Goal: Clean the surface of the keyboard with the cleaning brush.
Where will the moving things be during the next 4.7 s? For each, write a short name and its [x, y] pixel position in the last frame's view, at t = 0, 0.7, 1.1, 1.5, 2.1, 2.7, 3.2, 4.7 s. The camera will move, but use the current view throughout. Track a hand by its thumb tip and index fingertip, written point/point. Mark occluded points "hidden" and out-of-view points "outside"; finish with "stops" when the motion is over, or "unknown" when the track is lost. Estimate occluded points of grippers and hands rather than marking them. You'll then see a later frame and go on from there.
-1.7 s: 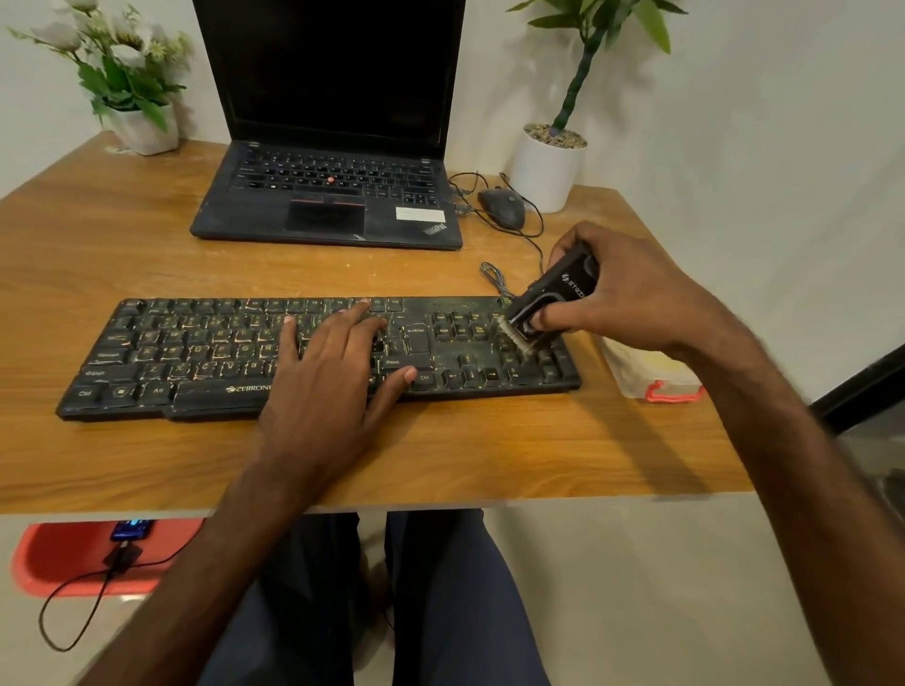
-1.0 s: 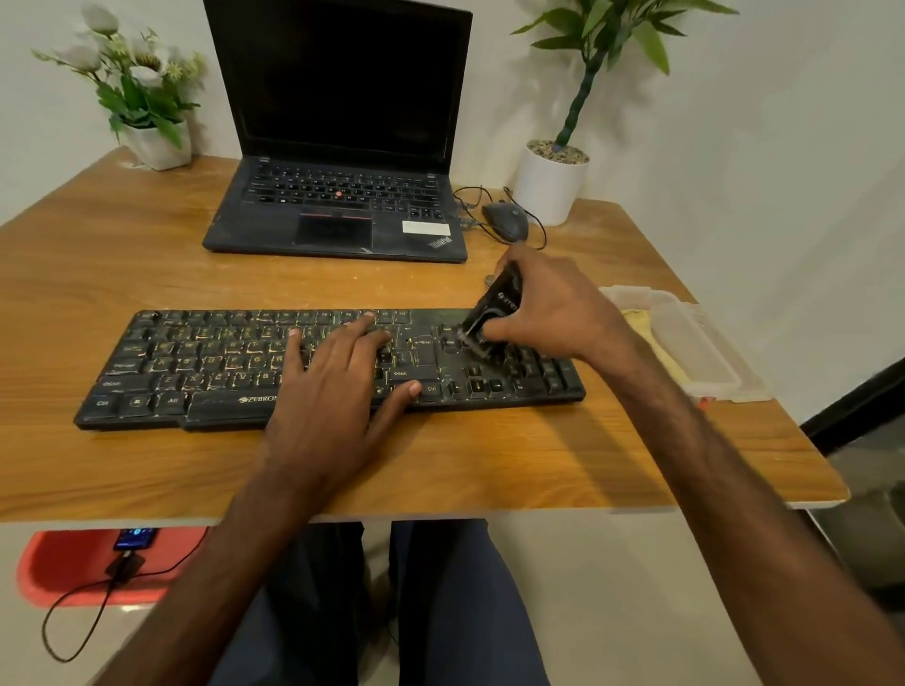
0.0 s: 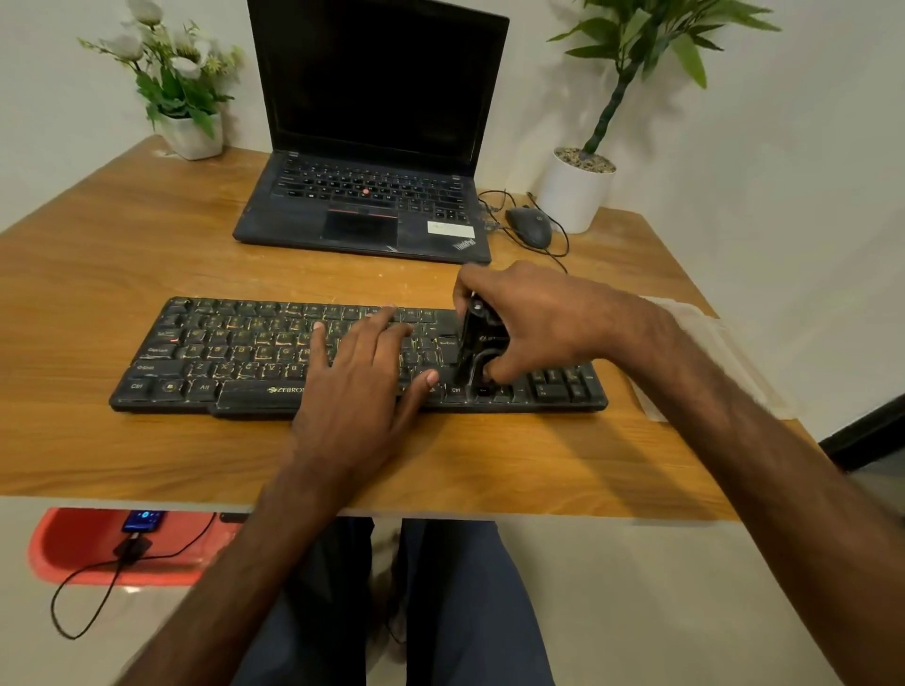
black cleaning brush: [478, 344] [490, 341] [468, 272] [444, 294] [444, 305] [444, 319] [451, 302] [470, 301]
left hand: [435, 367]/[405, 328] [429, 360]/[402, 323] [413, 373]/[379, 324] [416, 365]/[370, 323] [417, 365]/[370, 324] [418, 366]/[371, 326] [426, 380]/[373, 325] [429, 391]/[381, 328]
right hand: [482, 371]/[457, 300] [491, 368]/[479, 308] [461, 302]/[458, 240] [441, 327]/[425, 256] [445, 329]/[422, 261] [448, 349]/[418, 286] [457, 330]/[424, 263] [471, 332]/[446, 272]

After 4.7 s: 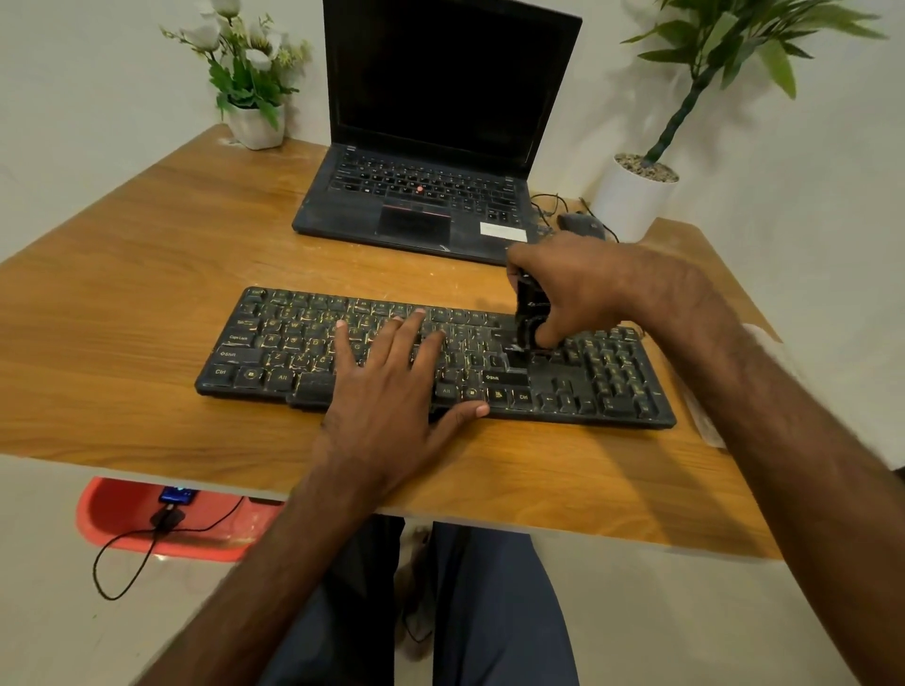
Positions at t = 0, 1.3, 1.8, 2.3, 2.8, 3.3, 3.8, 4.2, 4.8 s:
black cleaning brush: [529, 308] [501, 297] [504, 303] [505, 295] [508, 365] [539, 335] [522, 359] [504, 357] [490, 319]
left hand: [486, 397]/[436, 329] [488, 397]/[436, 327] [487, 398]/[437, 329] [489, 397]/[438, 327] [487, 397]/[437, 329] [491, 401]/[438, 329] [480, 376]/[436, 325] stops
right hand: [528, 339]/[506, 277] [498, 325]/[488, 269] [501, 331]/[492, 273] [502, 318]/[493, 260] [505, 394]/[485, 327] [532, 367]/[523, 304] [520, 392]/[500, 329] [503, 385]/[482, 319] [488, 346]/[475, 283]

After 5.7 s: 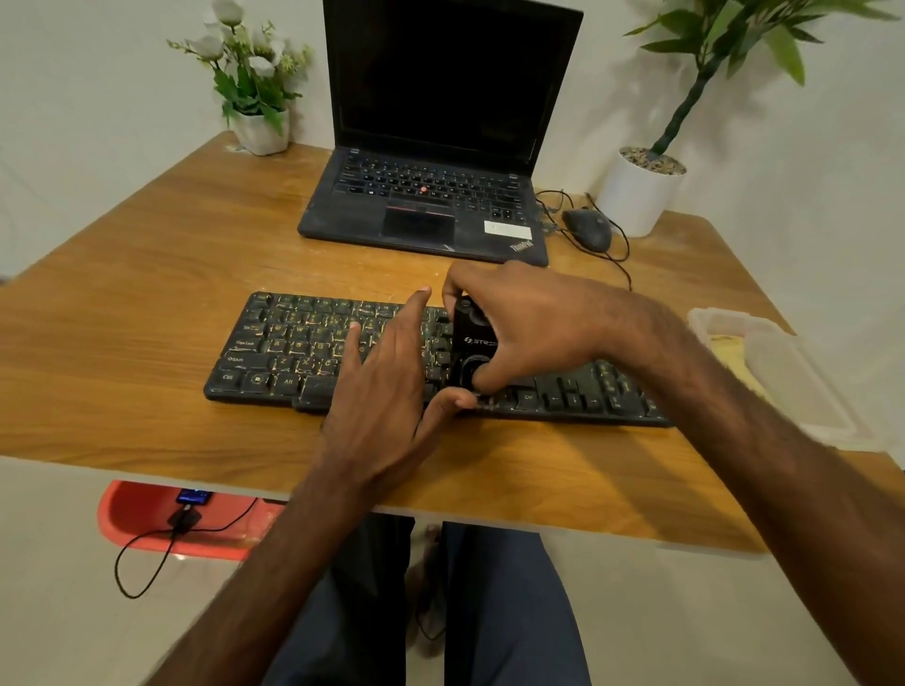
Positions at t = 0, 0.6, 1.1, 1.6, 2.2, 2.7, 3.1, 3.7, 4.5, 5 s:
black cleaning brush: [475, 347] [498, 346] [507, 322] [502, 337] [464, 347] [455, 331] [464, 321] [487, 313] [499, 276] [476, 327]
left hand: [481, 379]/[422, 289] [486, 380]/[430, 312] [491, 381]/[433, 315] [486, 380]/[433, 311] [327, 332]/[285, 290] [357, 353]/[277, 284] [353, 346]/[276, 286] [350, 346]/[280, 288] [375, 344]/[327, 279] [475, 368]/[439, 296]
right hand: [468, 377]/[451, 299] [492, 380]/[476, 305] [503, 352]/[493, 285] [499, 367]/[487, 297] [456, 376]/[442, 306] [450, 357]/[435, 275] [458, 347]/[438, 277] [479, 334]/[474, 279] [486, 281]/[505, 241] [468, 333]/[478, 299]

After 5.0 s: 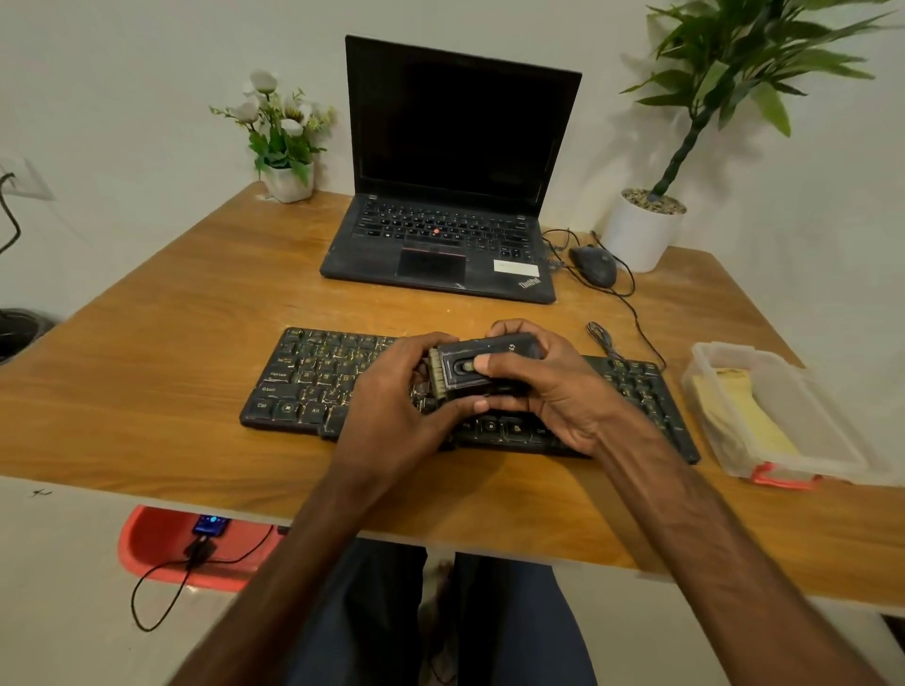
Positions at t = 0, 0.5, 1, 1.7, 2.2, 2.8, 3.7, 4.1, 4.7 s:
black cleaning brush: [485, 364] [500, 367] [498, 364] [498, 371] [497, 372] [488, 349] [454, 364] [436, 354] [436, 332]
left hand: [484, 402]/[450, 334] [500, 415]/[470, 322] [449, 358]/[474, 350] [452, 369]/[462, 370] [452, 368]/[460, 379] [296, 356]/[269, 320] [321, 369]/[296, 320] stops
right hand: [478, 369]/[487, 337] [490, 369]/[491, 343] [485, 365]/[495, 340] [483, 369]/[497, 346] [483, 371]/[491, 344] [482, 372]/[480, 289] [449, 384]/[440, 301] [430, 379]/[420, 303] [430, 354]/[431, 286]

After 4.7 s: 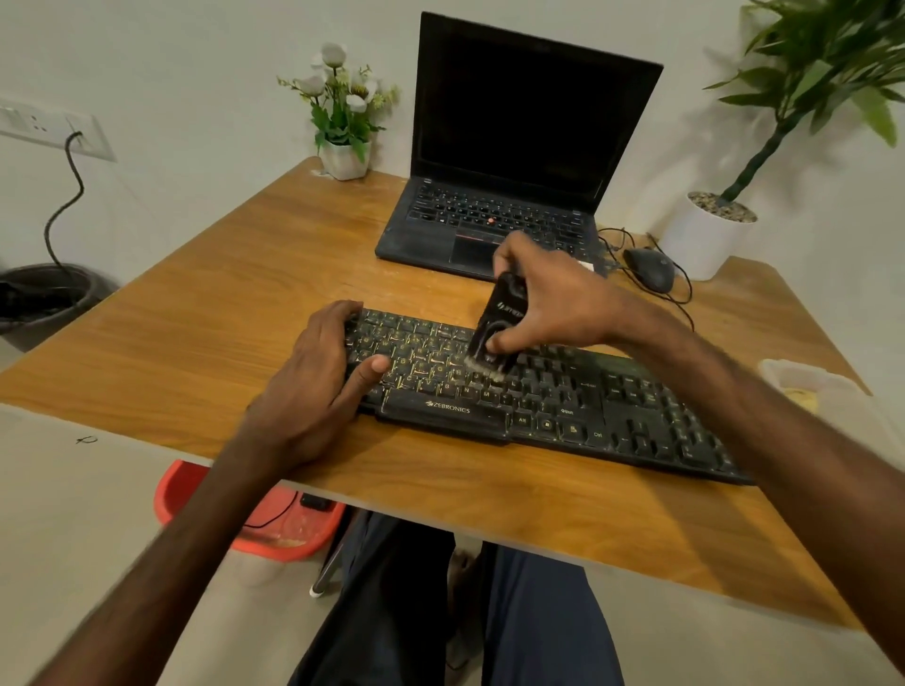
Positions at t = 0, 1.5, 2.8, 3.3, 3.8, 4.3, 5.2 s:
black cleaning brush: [499, 324] [510, 341] [504, 302] [524, 310] [507, 336] [522, 333] [544, 327]
left hand: [387, 352]/[360, 302] [483, 361]/[482, 306] [375, 348]/[346, 301] [378, 346]/[345, 301] [383, 352]/[345, 307] stops
right hand: [491, 345]/[498, 276] [498, 357]/[529, 285] [490, 321]/[514, 254] [509, 329]/[535, 263] [497, 359]/[521, 293] [505, 356]/[534, 288] [543, 323]/[559, 281]

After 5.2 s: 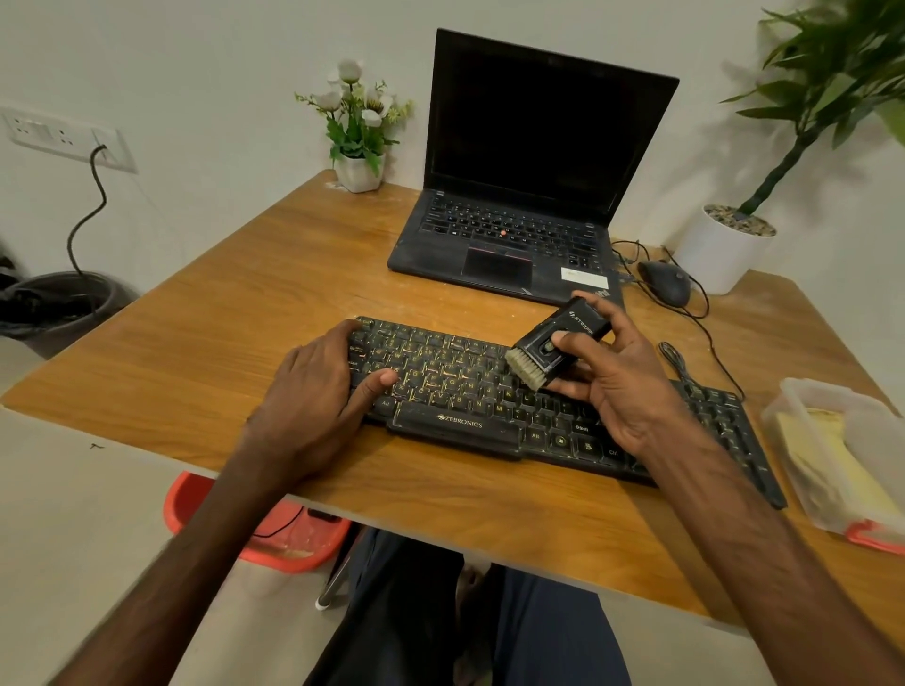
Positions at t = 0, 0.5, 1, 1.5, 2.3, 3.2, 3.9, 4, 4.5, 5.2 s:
black cleaning brush: [557, 342] [558, 349] [562, 350] [551, 337] [472, 359] [507, 336] [551, 382] [554, 378] [569, 366] [570, 381]
left hand: [393, 365]/[359, 324] [392, 364]/[361, 327] [391, 365]/[361, 326] [391, 366]/[358, 326] [416, 452]/[359, 305] [419, 447]/[363, 308] [418, 449]/[364, 311] stops
right hand: [556, 338]/[572, 295] [555, 351]/[566, 311] [554, 350]/[573, 306] [538, 355]/[561, 287] [468, 378]/[473, 307] [493, 352]/[513, 285] [538, 393]/[546, 376] [541, 388]/[551, 371] [554, 350]/[549, 342] [557, 363]/[543, 333]

